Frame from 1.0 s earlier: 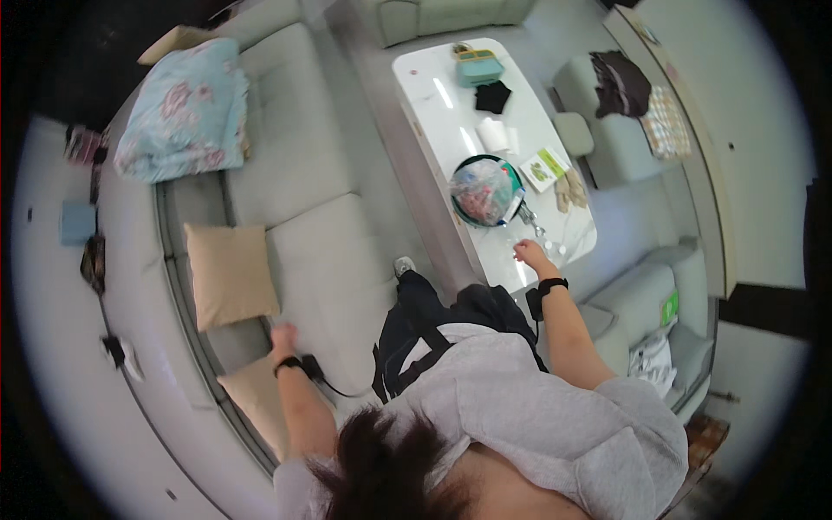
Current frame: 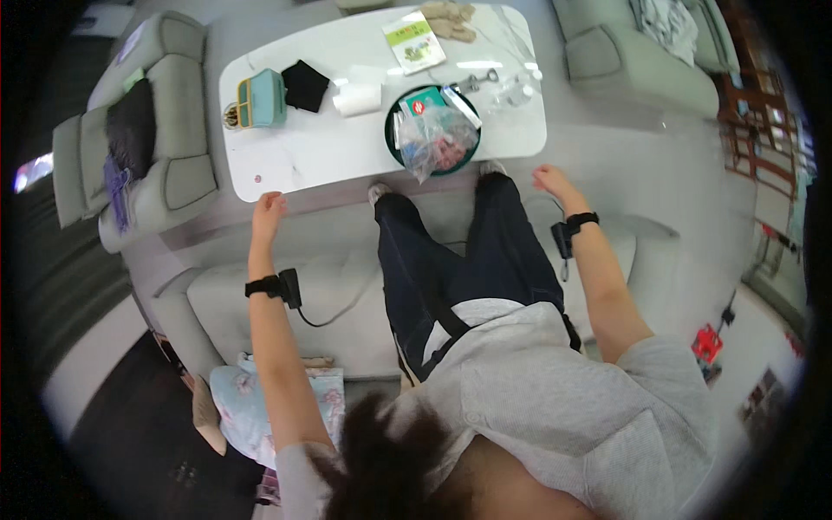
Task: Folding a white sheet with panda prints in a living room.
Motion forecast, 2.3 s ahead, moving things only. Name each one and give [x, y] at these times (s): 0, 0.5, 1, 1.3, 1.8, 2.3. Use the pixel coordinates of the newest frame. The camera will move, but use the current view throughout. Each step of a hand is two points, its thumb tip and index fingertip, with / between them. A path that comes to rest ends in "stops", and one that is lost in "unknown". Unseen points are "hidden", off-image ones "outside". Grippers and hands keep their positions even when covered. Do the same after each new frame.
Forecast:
clear plastic bag with red print: [435, 139] [432, 143] [435, 137] [433, 143] [339, 140] [282, 128]
left hand: [279, 201]/[280, 196] [374, 159]/[373, 154] [397, 139]/[400, 132] [345, 164]/[349, 155] [288, 177]/[287, 166] [270, 187]/[270, 180]
right hand: [534, 174]/[533, 177] [449, 154]/[457, 151] [435, 139]/[443, 131] [433, 135]/[436, 132] [329, 124]/[333, 118] [270, 139]/[271, 122]

